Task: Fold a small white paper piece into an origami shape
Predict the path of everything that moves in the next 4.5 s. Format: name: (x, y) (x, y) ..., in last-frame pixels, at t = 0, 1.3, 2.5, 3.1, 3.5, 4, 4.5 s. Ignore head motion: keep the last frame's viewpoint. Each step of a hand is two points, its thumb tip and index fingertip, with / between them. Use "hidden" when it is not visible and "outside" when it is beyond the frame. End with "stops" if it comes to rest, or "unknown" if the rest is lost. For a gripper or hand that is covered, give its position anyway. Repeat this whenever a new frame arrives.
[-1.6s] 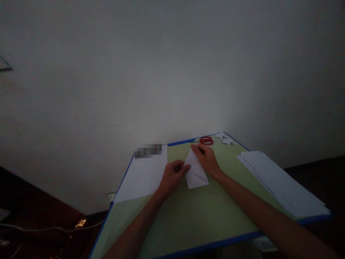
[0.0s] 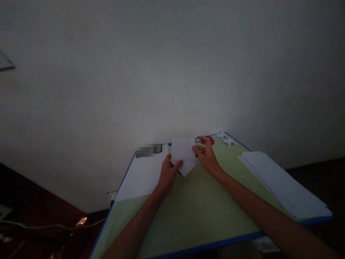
folded white paper: (184, 155) (180, 155) (179, 161) (184, 157) (183, 158) (187, 161) (189, 164)
left hand: (184, 160)/(178, 159) (184, 162)/(178, 152) (179, 158)/(179, 157) (181, 157)/(180, 159) (180, 157)/(180, 157) (183, 160)/(182, 156) (184, 161)/(184, 155)
right hand: (193, 147)/(195, 139) (186, 158)/(182, 157) (183, 161)/(181, 155) (190, 149)/(189, 149) (190, 150)/(189, 149) (189, 151)/(187, 150) (194, 153)/(192, 149)

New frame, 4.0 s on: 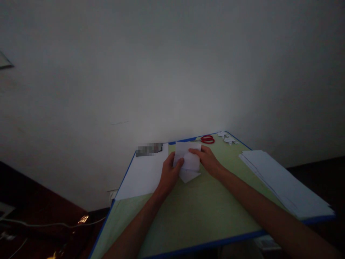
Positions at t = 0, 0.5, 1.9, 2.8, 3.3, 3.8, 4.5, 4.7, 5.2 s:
folded white paper: (188, 160) (189, 163) (177, 158) (182, 163) (184, 165) (184, 165) (181, 161) stops
left hand: (184, 159)/(183, 155) (185, 160)/(185, 154) (178, 155)/(175, 154) (183, 160)/(184, 159) (184, 160)/(185, 158) (184, 159)/(183, 158) (183, 157)/(182, 156) (181, 156)/(180, 157) (180, 160)/(180, 155)
right hand: (189, 150)/(187, 149) (195, 152)/(193, 149) (185, 155)/(184, 155) (187, 158)/(187, 159) (188, 158)/(188, 160) (186, 158)/(187, 159) (186, 158)/(185, 154) (188, 156)/(184, 153) (185, 160)/(182, 156)

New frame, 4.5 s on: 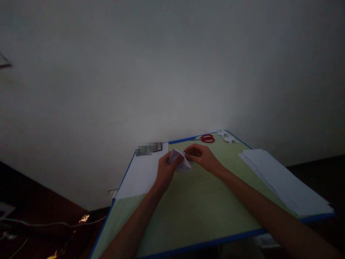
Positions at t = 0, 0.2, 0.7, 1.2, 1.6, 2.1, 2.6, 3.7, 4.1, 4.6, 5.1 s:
folded white paper: (181, 160) (181, 161) (180, 160) (179, 160) (179, 160) (181, 158) (179, 154) (181, 154) (183, 159) (188, 160) (189, 161)
left hand: (182, 156)/(181, 155) (181, 155)/(179, 156) (180, 159)/(179, 154) (178, 159)/(178, 154) (176, 160)/(179, 153) (182, 157)/(181, 158) (179, 153)/(180, 155) (179, 154)/(177, 146) (176, 152)/(176, 152) (180, 155)/(180, 155) (181, 156)/(181, 157)
right hand: (185, 157)/(184, 153) (188, 155)/(183, 152) (185, 159)/(181, 155) (185, 160)/(181, 157) (183, 160)/(180, 157) (185, 155)/(184, 152) (184, 160)/(183, 151) (186, 154)/(184, 147) (188, 155)/(184, 152) (192, 153)/(186, 154) (192, 153)/(186, 153)

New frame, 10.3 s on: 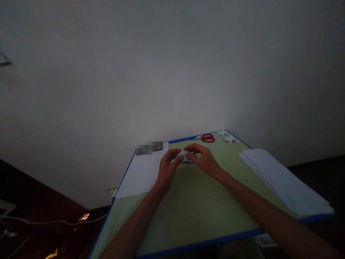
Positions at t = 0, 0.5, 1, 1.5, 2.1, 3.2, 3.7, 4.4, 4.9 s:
right hand: (187, 154)/(184, 151) (186, 155)/(183, 151) (187, 154)/(184, 151) (187, 153)/(183, 151) (185, 154)/(184, 150) (186, 151)/(186, 152) (185, 152)/(187, 152) (189, 146)/(188, 149) (184, 157)/(183, 155)

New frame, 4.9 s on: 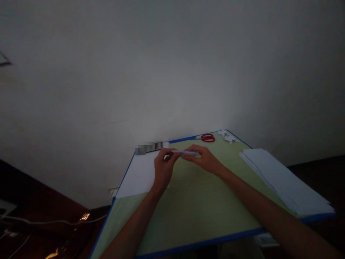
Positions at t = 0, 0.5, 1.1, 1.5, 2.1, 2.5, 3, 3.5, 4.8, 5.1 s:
folded white paper: (184, 153) (185, 155) (183, 156) (183, 156) (184, 152) (186, 152) (190, 162) (191, 162) (183, 155) (188, 156)
left hand: (180, 153)/(178, 153) (180, 152)/(180, 151) (178, 153)/(176, 154) (181, 153)/(179, 154) (185, 156)/(181, 156) (185, 158)/(183, 160) (188, 162)/(184, 164) (186, 162)/(184, 164) (181, 153)/(181, 159) (184, 155)/(184, 158)
right hand: (184, 157)/(182, 154) (183, 156)/(182, 155) (182, 156)/(181, 158) (183, 155)/(183, 156) (184, 151)/(184, 150) (183, 155)/(185, 154) (185, 155)/(192, 159) (187, 150)/(189, 151) (183, 157)/(185, 157) (184, 151)/(188, 155)

